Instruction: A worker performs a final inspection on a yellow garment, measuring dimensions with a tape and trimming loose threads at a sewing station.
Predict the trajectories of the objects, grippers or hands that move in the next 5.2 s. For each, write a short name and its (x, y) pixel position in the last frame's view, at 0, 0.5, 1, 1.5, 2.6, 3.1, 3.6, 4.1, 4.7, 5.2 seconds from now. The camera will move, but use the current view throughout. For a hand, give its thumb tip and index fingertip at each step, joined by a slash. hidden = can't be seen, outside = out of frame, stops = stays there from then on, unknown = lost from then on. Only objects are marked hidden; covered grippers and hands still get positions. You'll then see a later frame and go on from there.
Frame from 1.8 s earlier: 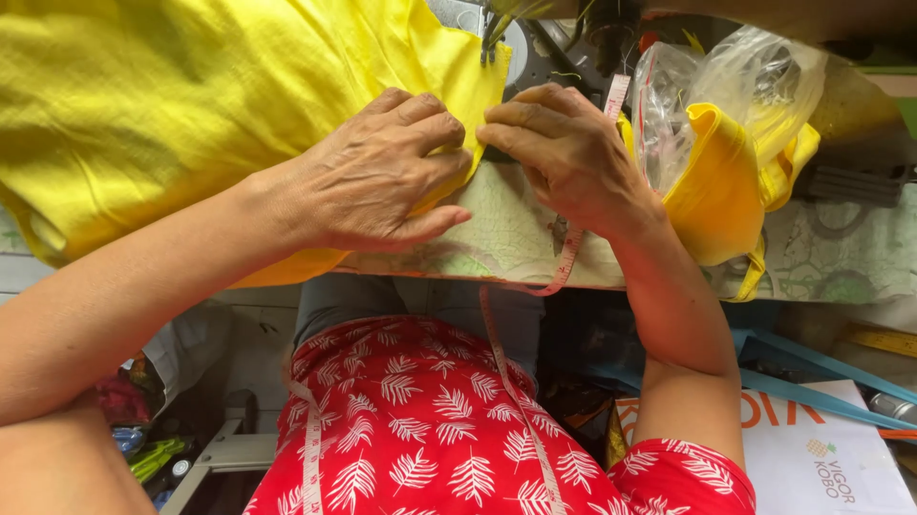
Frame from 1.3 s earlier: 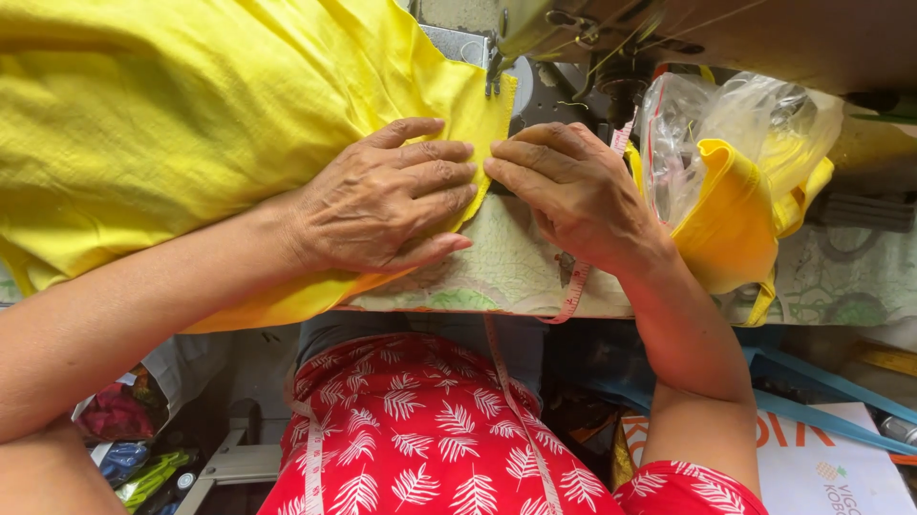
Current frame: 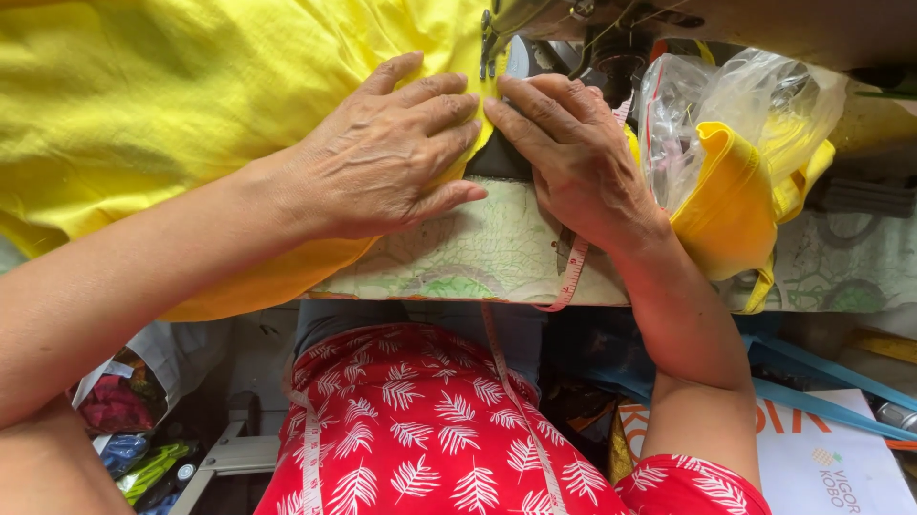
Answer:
yellow garment: (222, 122) (230, 131) (225, 132) (213, 125) (219, 120) (214, 111) (220, 102) (200, 106) (186, 101) (177, 97)
left hand: (484, 196)/(475, 120) (450, 151)/(439, 156) (449, 144)/(452, 146) (473, 182)/(467, 147) (472, 156)/(469, 135) (475, 116)/(468, 105) (474, 79)/(461, 93) (472, 60)/(468, 68) (466, 48)/(473, 34) (470, 40)/(453, 42)
right hand: (524, 125)/(490, 99) (485, 145)/(481, 135) (490, 138)/(490, 140) (518, 146)/(490, 144) (526, 143)/(485, 130) (537, 125)/(491, 98) (526, 103)/(496, 79) (532, 109)/(499, 78) (555, 118)/(508, 82) (597, 85)/(556, 42)

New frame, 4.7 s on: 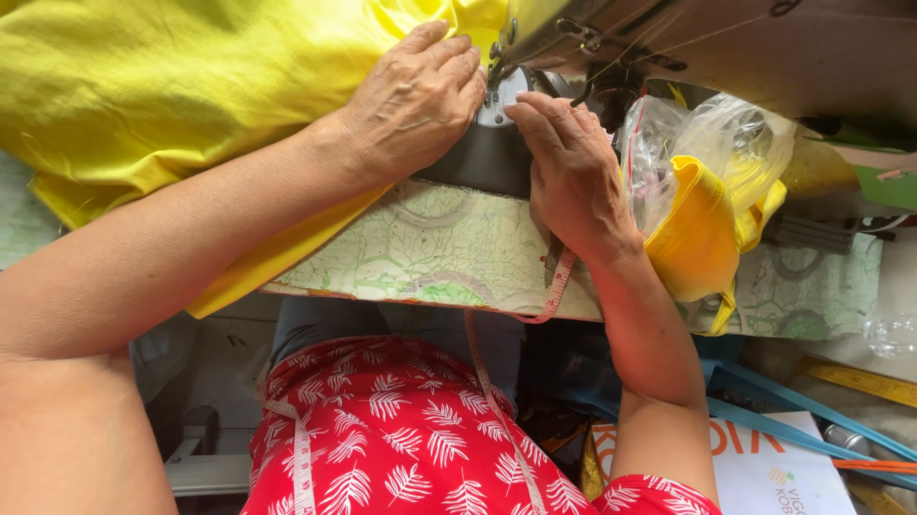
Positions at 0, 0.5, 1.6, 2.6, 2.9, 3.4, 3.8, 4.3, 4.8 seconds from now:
yellow garment: (208, 100) (201, 96) (57, 107) (22, 174) (65, 182) (108, 146) (76, 147) (213, 261) (180, 274)
purple and black thread snips: hidden hidden (549, 152) (496, 162) (515, 180) (544, 208) (566, 228) stops
left hand: (475, 78)/(481, 66) (479, 71)/(464, 72) (355, 189)/(349, 195) (337, 292)/(340, 289) (304, 99)/(298, 101) outside outside outside outside
right hand: (550, 146)/(512, 110) (590, 120)/(557, 80) (542, 176)/(559, 150) (476, 188)/(483, 171) (502, 214)/(503, 182) (471, 204)/(451, 170) (213, 238)/(212, 194) (345, 419)/(320, 397) (211, 273)/(216, 269)

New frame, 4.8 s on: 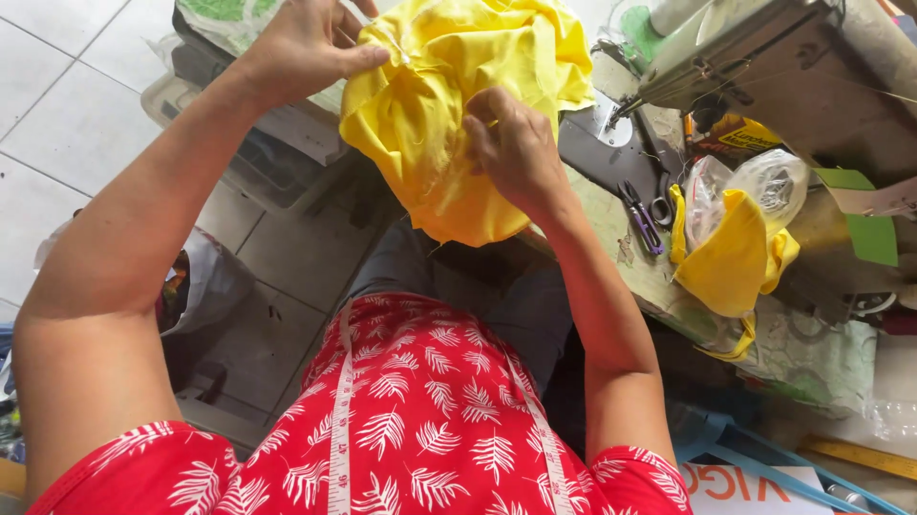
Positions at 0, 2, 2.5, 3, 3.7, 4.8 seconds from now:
yellow garment: (451, 114) (528, 119) (499, 127) (491, 129) (505, 137) (515, 146)
right hand: (469, 119)/(469, 120) (659, 145)/(663, 139) (592, 156)/(587, 147) (582, 158)/(580, 138) (591, 145)/(582, 138) (597, 165)/(604, 160)

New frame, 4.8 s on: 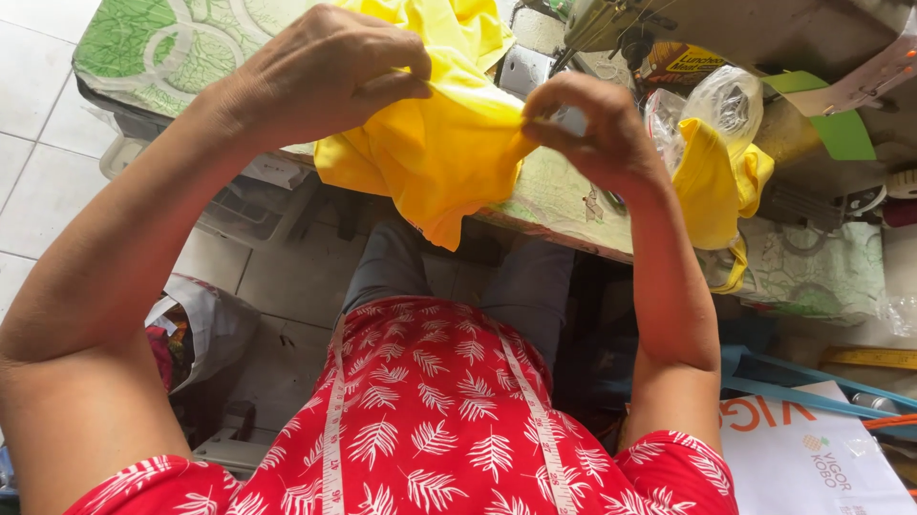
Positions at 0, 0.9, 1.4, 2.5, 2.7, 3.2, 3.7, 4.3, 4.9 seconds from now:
yellow garment: (430, 129) (419, 130) (445, 137) (449, 135) (450, 146) (448, 153) (435, 140) (444, 149) (453, 160)
left hand: (429, 89)/(412, 83) (432, 103)/(423, 74) (405, 100)/(421, 82) (420, 52)/(393, 67) (386, 115)/(387, 100) (369, 130)/(363, 109) (505, 162)/(508, 156) (518, 167)/(518, 168) (504, 163)/(503, 171)
right hand: (522, 127)/(525, 120) (488, 152)/(497, 144) (558, 173)/(556, 158) (551, 182)/(551, 160) (528, 238)/(518, 213) (560, 175)/(554, 162) (534, 202)/(540, 193) (716, 196)/(724, 209) (527, 225)/(541, 205)

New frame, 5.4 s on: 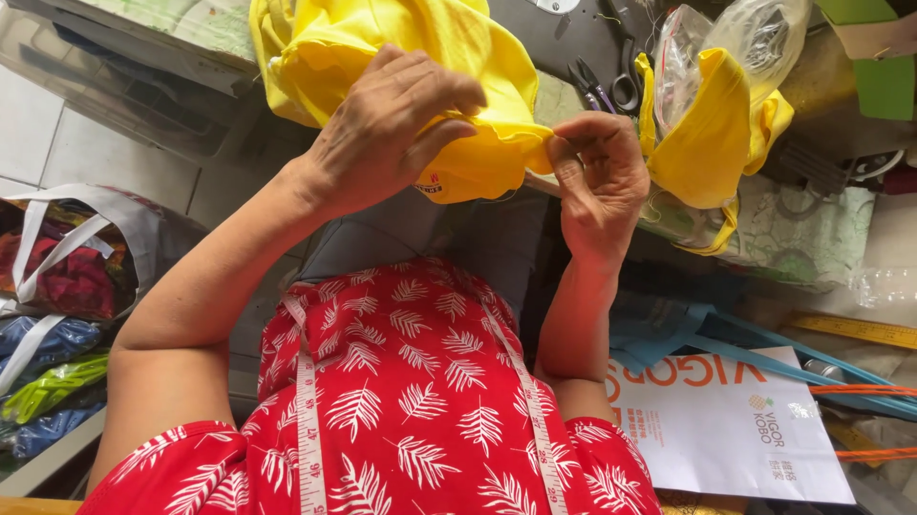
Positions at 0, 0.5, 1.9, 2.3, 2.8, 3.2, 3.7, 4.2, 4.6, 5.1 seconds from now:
yellow garment: (408, 79) (423, 91) (398, 74) (401, 78) (406, 79) (398, 84) (401, 85) (403, 85) (392, 70) (408, 67)
left hand: (479, 122)/(478, 102) (487, 68)/(479, 69) (475, 142)/(466, 134) (464, 143)/(471, 134) (471, 155)/(455, 150) (444, 147)/(433, 131) (463, 155)/(434, 125) (479, 162)/(490, 148) (495, 118)/(486, 129) (482, 67)/(469, 72)
right hand: (553, 143)/(564, 136) (550, 126)/(547, 111) (475, 173)/(493, 154) (510, 159)/(526, 151) (442, 206)/(437, 208) (475, 160)/(474, 156) (469, 167)/(474, 169) (499, 161)/(505, 163) (565, 139)/(563, 146) (623, 156)/(621, 142)

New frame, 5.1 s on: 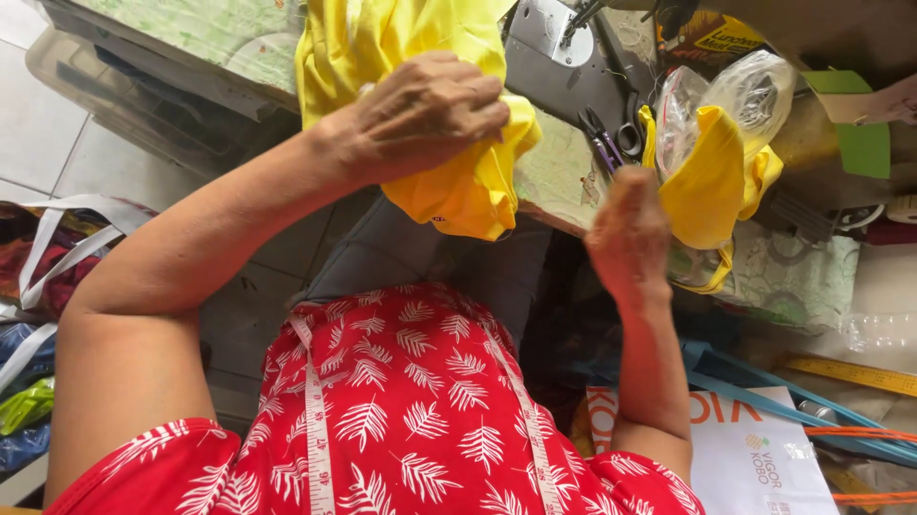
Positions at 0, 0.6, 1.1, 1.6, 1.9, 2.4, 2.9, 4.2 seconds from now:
yellow garment: (430, 107) (441, 110) (451, 100) (440, 84) (435, 91) (409, 73) (418, 77) (395, 91)
left hand: (497, 111)/(485, 116) (424, 105)/(416, 76) (466, 73)/(443, 59) outside (363, 1)/outside outside (358, 6)/(362, 3) (365, 78)/(388, 42)
right hand: (622, 196)/(621, 184) (605, 233)/(606, 233) (563, 149)/(552, 151) (672, 156)/(667, 161) (623, 178)/(627, 158) (467, 112)/(468, 121) (587, 175)/(563, 170) (432, 104)/(433, 96)

